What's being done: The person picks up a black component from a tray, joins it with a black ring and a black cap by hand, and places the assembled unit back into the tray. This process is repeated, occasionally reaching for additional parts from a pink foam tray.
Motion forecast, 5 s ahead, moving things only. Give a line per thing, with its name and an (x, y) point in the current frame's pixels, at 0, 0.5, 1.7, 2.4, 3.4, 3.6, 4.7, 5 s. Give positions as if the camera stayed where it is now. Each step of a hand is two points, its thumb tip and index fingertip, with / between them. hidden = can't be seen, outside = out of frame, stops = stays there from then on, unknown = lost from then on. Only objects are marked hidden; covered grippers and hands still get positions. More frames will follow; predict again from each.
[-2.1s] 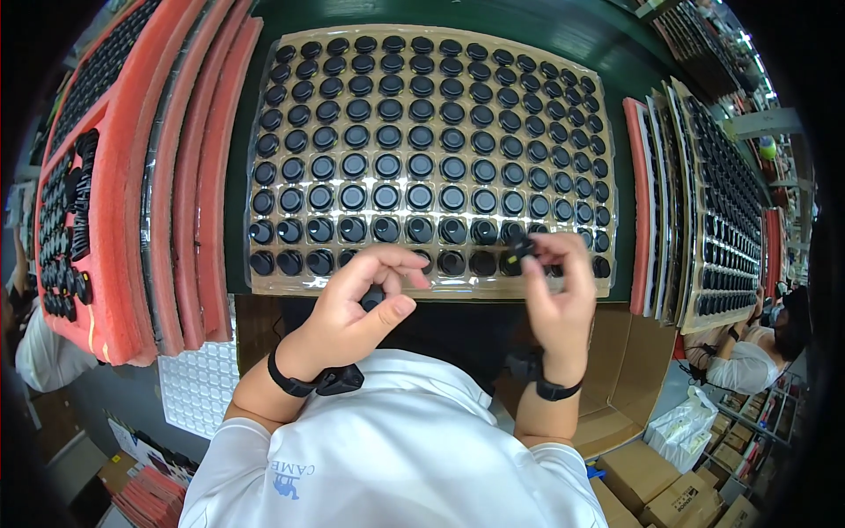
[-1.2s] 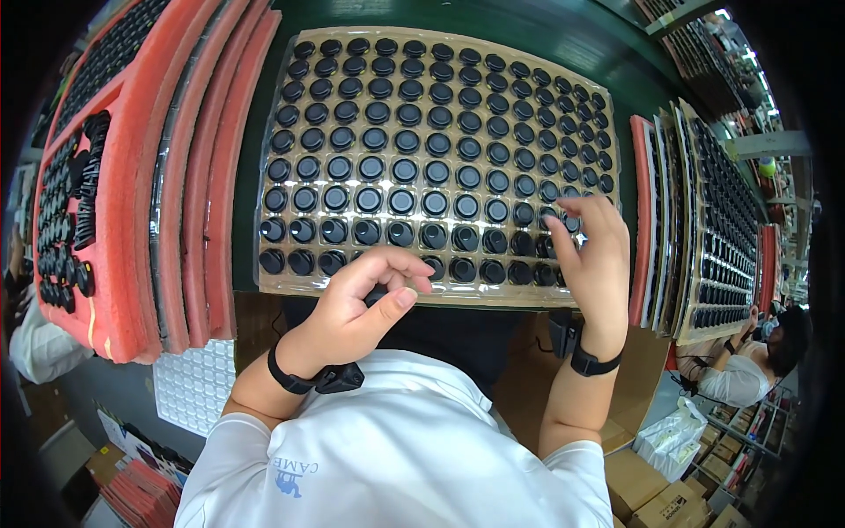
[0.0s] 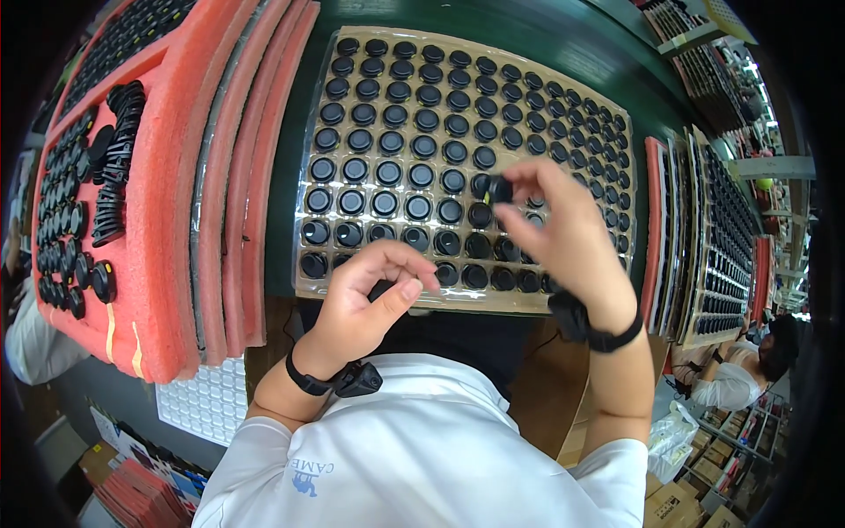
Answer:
round black component: (498, 191) (496, 311) (525, 332) (502, 301) (487, 303) (497, 311) (500, 302) (499, 316)
left hand: (420, 290)/(431, 266) (465, 319)/(475, 283) (501, 339)/(510, 293) (473, 313)/(471, 263) (467, 307)/(473, 270) (464, 305)/(473, 267) (471, 305)/(479, 264) (477, 320)/(492, 278)
right hand: (511, 214)/(519, 179) (479, 336)/(505, 286) (493, 344)/(539, 318) (486, 320)/(514, 296) unknown

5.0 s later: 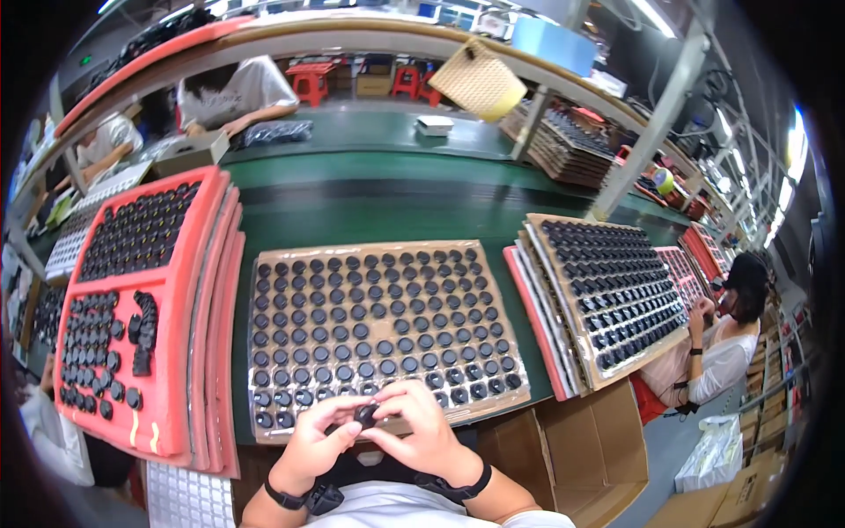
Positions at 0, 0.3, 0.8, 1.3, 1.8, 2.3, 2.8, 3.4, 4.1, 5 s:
round black component: (366, 414) (376, 412) (373, 420) (375, 419) (377, 420) (377, 420) (376, 419) (375, 419) (376, 422) (379, 427)
left hand: (361, 424)/(367, 397) (357, 413)/(374, 392) (352, 418)/(374, 402) (355, 417)/(375, 402) (370, 418)/(387, 408) (373, 417)/(388, 412) (373, 418)/(389, 411) (375, 419)/(388, 409) (376, 419)/(393, 408) (363, 436)/(380, 410)

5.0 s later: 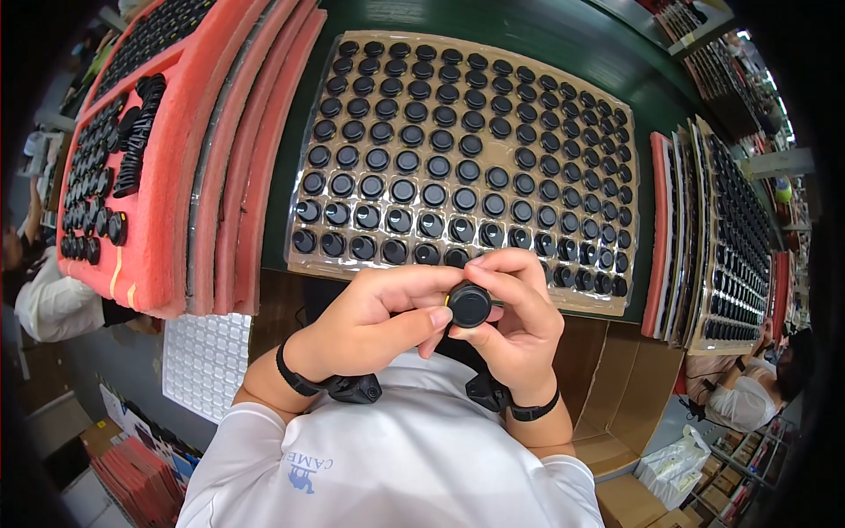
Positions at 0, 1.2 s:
left hand: (443, 314)/(476, 277) (461, 304)/(480, 279)
right hand: (447, 328)/(467, 270) (449, 309)/(466, 272)

